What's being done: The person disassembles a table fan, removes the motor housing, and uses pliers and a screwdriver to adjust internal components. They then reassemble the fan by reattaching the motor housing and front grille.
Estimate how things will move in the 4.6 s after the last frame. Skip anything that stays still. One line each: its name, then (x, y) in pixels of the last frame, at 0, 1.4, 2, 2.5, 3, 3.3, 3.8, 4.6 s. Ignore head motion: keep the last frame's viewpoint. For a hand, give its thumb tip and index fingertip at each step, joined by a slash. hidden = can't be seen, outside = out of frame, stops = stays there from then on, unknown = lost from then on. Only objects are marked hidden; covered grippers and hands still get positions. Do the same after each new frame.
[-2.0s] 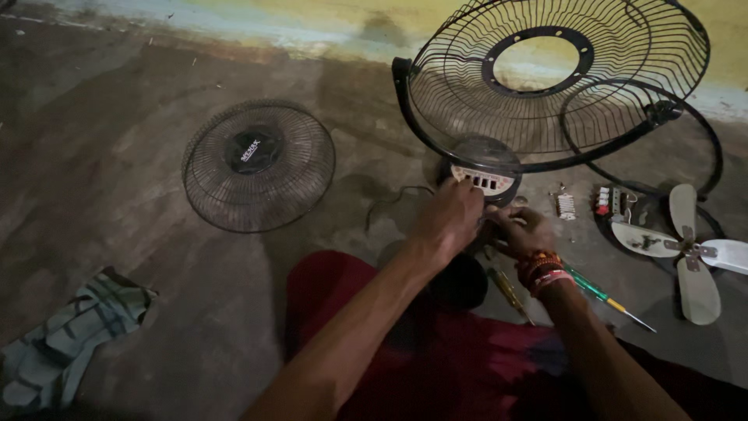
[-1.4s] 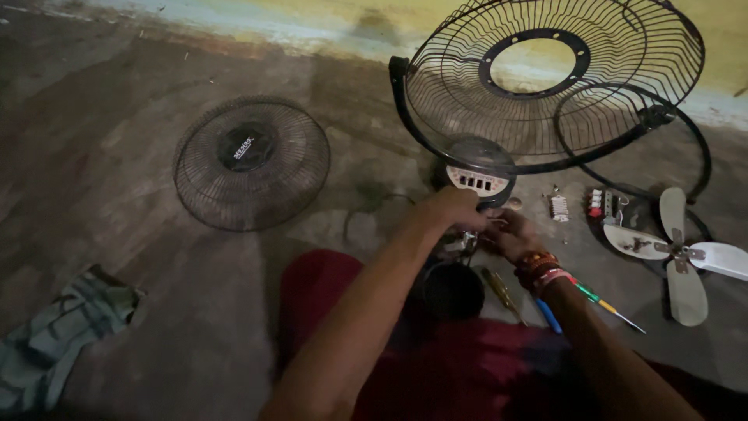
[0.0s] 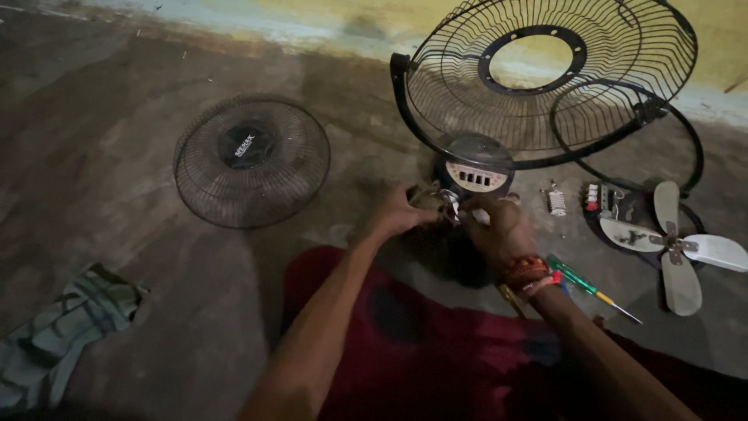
blue-handled pliers: (561, 287) (561, 287) (561, 287) (553, 257) (607, 245) hidden (635, 215) (562, 220)
left hand: (437, 217)/(428, 195) (445, 225)/(424, 186) (446, 226)/(426, 184) (445, 226)/(424, 187) (442, 226)/(423, 190) (448, 223)/(428, 178) stops
right hand: (463, 216)/(465, 206) (454, 213)/(459, 204) (525, 287)/(546, 257) (533, 267)/(545, 237) (542, 264)/(534, 258) (537, 272)/(535, 238) (539, 251)/(535, 216) (509, 259)/(522, 240)

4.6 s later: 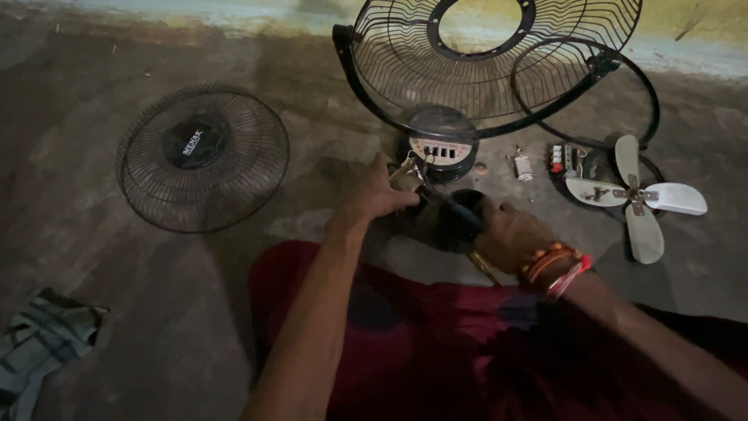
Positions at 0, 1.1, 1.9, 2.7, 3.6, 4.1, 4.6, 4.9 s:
right hand: (474, 235)/(486, 213) (471, 237)/(484, 202) (473, 236)/(485, 216) (467, 236)/(478, 233) (464, 244)/(467, 243) (465, 243)/(456, 243) (465, 244)/(469, 243) (464, 250)/(455, 246)

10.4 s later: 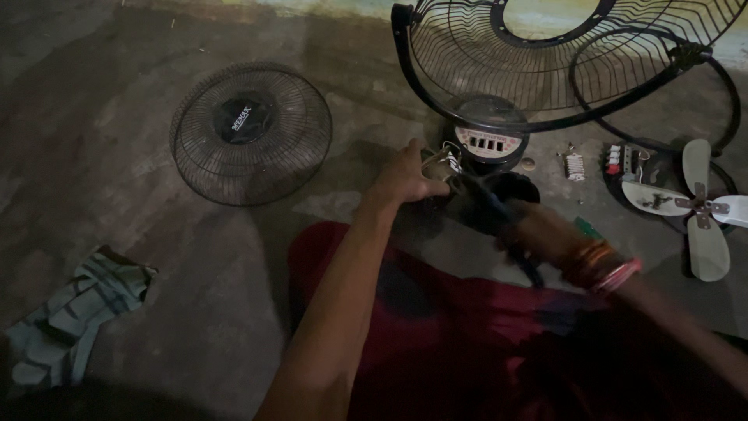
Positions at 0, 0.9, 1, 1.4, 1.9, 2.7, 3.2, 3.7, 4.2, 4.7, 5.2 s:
left hand: (444, 193)/(418, 151) (443, 193)/(417, 145) (445, 193)/(417, 145) (444, 190)/(412, 134) (443, 191)/(410, 137) (440, 192)/(413, 143) (443, 192)/(417, 143) (443, 191)/(411, 135) (441, 189)/(419, 143) stops
right hand: (502, 237)/(508, 232) (507, 229)/(512, 211) (508, 228)/(512, 212) (498, 231)/(485, 232) (496, 235)/(500, 227) (495, 226)/(488, 230) (492, 235)/(494, 229) (494, 231)/(489, 225) (498, 232)/(493, 232) (502, 225)/(488, 231) (501, 223)/(475, 239)

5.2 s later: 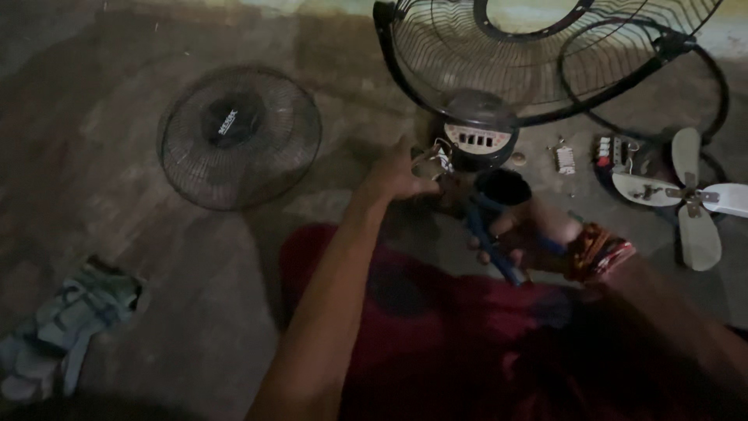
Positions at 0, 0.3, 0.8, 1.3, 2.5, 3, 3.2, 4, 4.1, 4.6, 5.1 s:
blue-handled pliers: (482, 215) (480, 209) (480, 209) (481, 208) (486, 214) (486, 206) (486, 204) (483, 214) (499, 221) (572, 213) hidden
right hand: (496, 222)/(470, 238) (488, 229)/(483, 219) (487, 224)/(477, 212) (485, 230)/(475, 219) (500, 224)/(487, 217) (486, 231)/(489, 227) (487, 230)/(492, 226) (507, 247)/(491, 233) (515, 245)/(498, 228) (569, 224)/(580, 224) (495, 229)/(537, 166)

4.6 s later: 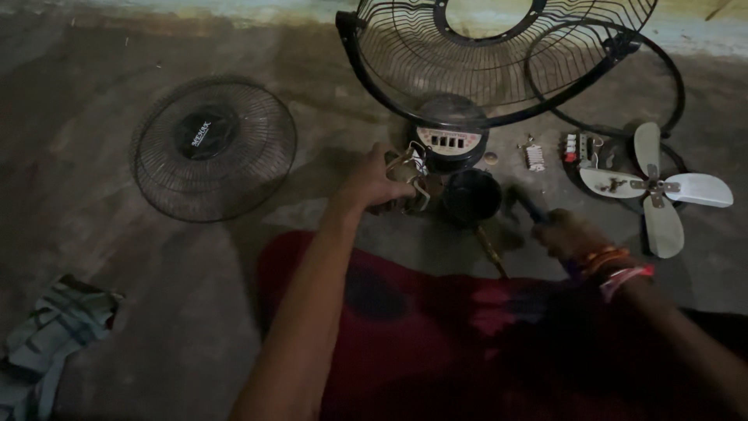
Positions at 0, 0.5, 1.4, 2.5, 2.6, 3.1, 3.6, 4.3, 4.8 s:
metal fan motor with wires: (404, 179) (407, 178) (393, 170) (423, 211) stops
black motor housing cup: (471, 196) (473, 200) (440, 186) (432, 184) (429, 180) (428, 177) (425, 190) (445, 196) (448, 198)
blue-handled pliers: (536, 215) hidden hidden (517, 238) stops
left hand: (410, 195)/(390, 154) (416, 192)/(388, 152) (407, 182)/(372, 156) (411, 174)/(420, 168) (409, 179)/(418, 174) (406, 174)/(422, 181) (409, 181)/(426, 177) (415, 176)/(424, 177) (414, 183)/(433, 181)
right hand: (535, 226)/(545, 226) (462, 235)/(498, 172) (439, 224)/(453, 146) (451, 211)/(435, 151) (445, 215)/(437, 148) (440, 202)/(442, 136) (429, 218)/(442, 151) (486, 163)/(494, 147) (436, 232)/(471, 167)

